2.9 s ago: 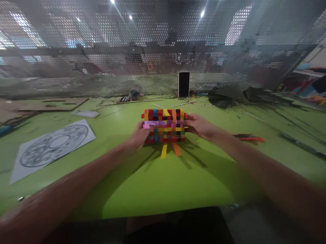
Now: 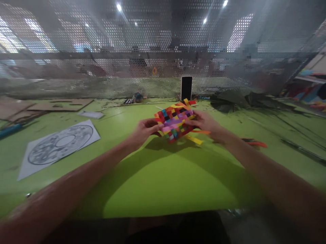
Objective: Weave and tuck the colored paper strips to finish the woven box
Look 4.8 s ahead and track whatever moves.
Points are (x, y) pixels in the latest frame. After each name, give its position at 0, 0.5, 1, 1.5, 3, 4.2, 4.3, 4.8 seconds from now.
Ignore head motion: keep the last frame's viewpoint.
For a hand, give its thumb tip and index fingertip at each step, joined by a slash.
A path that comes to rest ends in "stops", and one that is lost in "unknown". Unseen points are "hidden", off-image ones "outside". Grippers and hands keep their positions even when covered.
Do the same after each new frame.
multicolored woven paper box: (175, 123) (176, 127) (160, 114) (160, 116) (161, 119) (159, 116) stops
left hand: (165, 126)/(164, 122) (170, 140)/(174, 132) (165, 124)/(162, 121) (166, 126)/(163, 122) (160, 130)/(161, 124) (167, 131)/(162, 123) stops
right hand: (182, 122)/(183, 117) (182, 121)/(178, 116) (177, 133)/(171, 129) (166, 126)/(170, 130) (174, 120)/(177, 128) (174, 125)/(178, 131) (174, 125)/(179, 132) (173, 127)/(178, 134)

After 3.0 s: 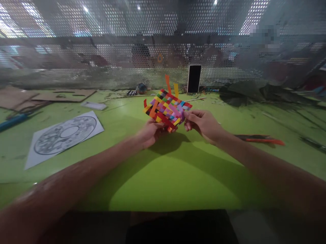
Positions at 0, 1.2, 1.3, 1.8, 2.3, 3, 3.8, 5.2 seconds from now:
multicolored woven paper box: (167, 111) (165, 108) (166, 109) (166, 108) (165, 108) (167, 110) (166, 107) (174, 114)
left hand: (166, 124)/(167, 117) (173, 124)/(168, 116) (174, 124)/(169, 117) (175, 124)/(169, 115) (174, 124)/(168, 115) (175, 126)/(171, 117) (172, 116)/(170, 117) (179, 131)/(178, 128)
right hand: (183, 113)/(184, 122) (181, 118)/(186, 125) (182, 118)/(187, 126) (180, 121)/(185, 128) (179, 121)/(182, 128) (178, 123)/(182, 130) (179, 124)/(179, 127) (182, 121)/(175, 122)

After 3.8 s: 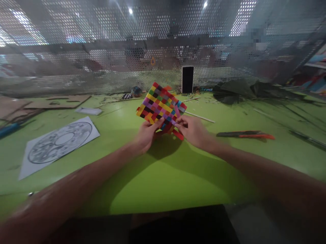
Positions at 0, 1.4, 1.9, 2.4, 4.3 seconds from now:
multicolored woven paper box: (161, 108) (168, 115) (165, 113) (163, 111) (168, 118)
left hand: (166, 117)/(165, 118) (175, 132)/(173, 129) (174, 128)/(171, 124) (171, 128)/(167, 124) (166, 124)/(166, 125)
right hand: (175, 124)/(175, 127) (176, 122)/(170, 123) (174, 120)/(171, 118) (173, 120)/(177, 123) (175, 122)/(173, 125)

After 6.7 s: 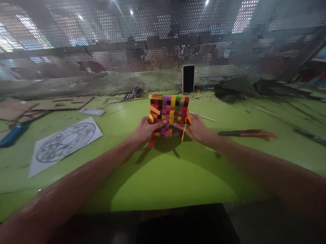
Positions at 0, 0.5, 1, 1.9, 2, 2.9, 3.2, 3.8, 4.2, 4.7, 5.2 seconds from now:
multicolored woven paper box: (169, 115) (172, 114) (170, 110) (166, 112) (167, 112) (170, 121) (170, 122) (172, 122) (171, 122) (172, 119) (166, 114)
left hand: (171, 122)/(169, 120) (172, 131)/(170, 126) (171, 130)/(170, 124) (172, 127)/(167, 122) (173, 130)/(168, 123) (171, 131)/(168, 127) (171, 133)/(167, 129) (171, 136)/(168, 132) (172, 136)/(169, 131) (173, 133)/(169, 128) (169, 125)/(163, 114)
right hand: (173, 123)/(173, 122) (174, 121)/(173, 118) (172, 124)/(170, 118) (177, 122)/(174, 123) (177, 123)/(173, 124) (179, 126)/(173, 129) (177, 128)/(173, 129) (178, 128)/(174, 130) (176, 130)/(171, 128) (179, 125)/(172, 123) (173, 134)/(172, 133)

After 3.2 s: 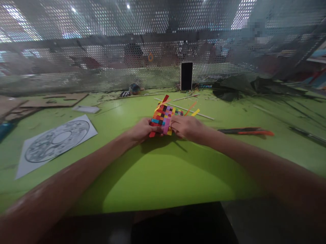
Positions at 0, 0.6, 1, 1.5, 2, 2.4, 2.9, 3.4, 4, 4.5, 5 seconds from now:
multicolored woven paper box: (167, 120) (168, 120) (168, 120) (168, 117) (163, 111) (160, 111) (157, 103) (159, 107) (158, 108) (155, 106) (159, 105)
left hand: (168, 131)/(164, 127) (168, 134)/(165, 130) (169, 134)/(166, 129) (169, 131)/(166, 126) (166, 123)/(160, 112) (164, 120)/(163, 116) (162, 119)/(159, 115) (167, 125)/(163, 119) (164, 121)/(159, 114) (162, 119)/(157, 108) (165, 122)/(160, 114)
right hand: (174, 127)/(170, 127) (175, 126)/(171, 129) (173, 128)/(168, 126) (176, 123)/(169, 121) (170, 133)/(169, 131) (176, 125)/(173, 120) (169, 119)/(173, 116) (168, 119)/(171, 126) (171, 122)/(172, 125) (170, 117)/(173, 115) (172, 120)/(179, 123)

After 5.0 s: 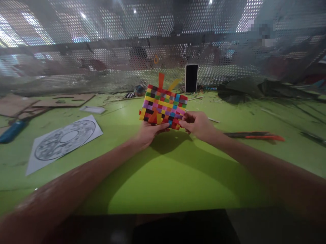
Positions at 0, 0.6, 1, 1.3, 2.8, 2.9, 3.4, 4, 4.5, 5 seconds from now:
multicolored woven paper box: (164, 107) (162, 106) (164, 107) (165, 106) (169, 111) (168, 112) (164, 109) (163, 109) (165, 110) (158, 104)
left hand: (169, 124)/(164, 116) (164, 122)/(162, 117) (166, 125)/(164, 118) (165, 124)/(163, 118) (174, 127)/(172, 122) (173, 126)/(171, 123) (165, 121)/(165, 119) (165, 121)/(164, 119) (173, 127)/(172, 122) (167, 117)/(164, 112)
right hand: (177, 123)/(183, 125) (179, 115)/(184, 119) (184, 126)/(190, 126) (181, 128)/(191, 129) (177, 127)/(172, 117) (176, 127)/(171, 121) (176, 124)/(172, 120) (177, 123)/(179, 117) (175, 122)/(185, 122) (176, 117)/(182, 119)

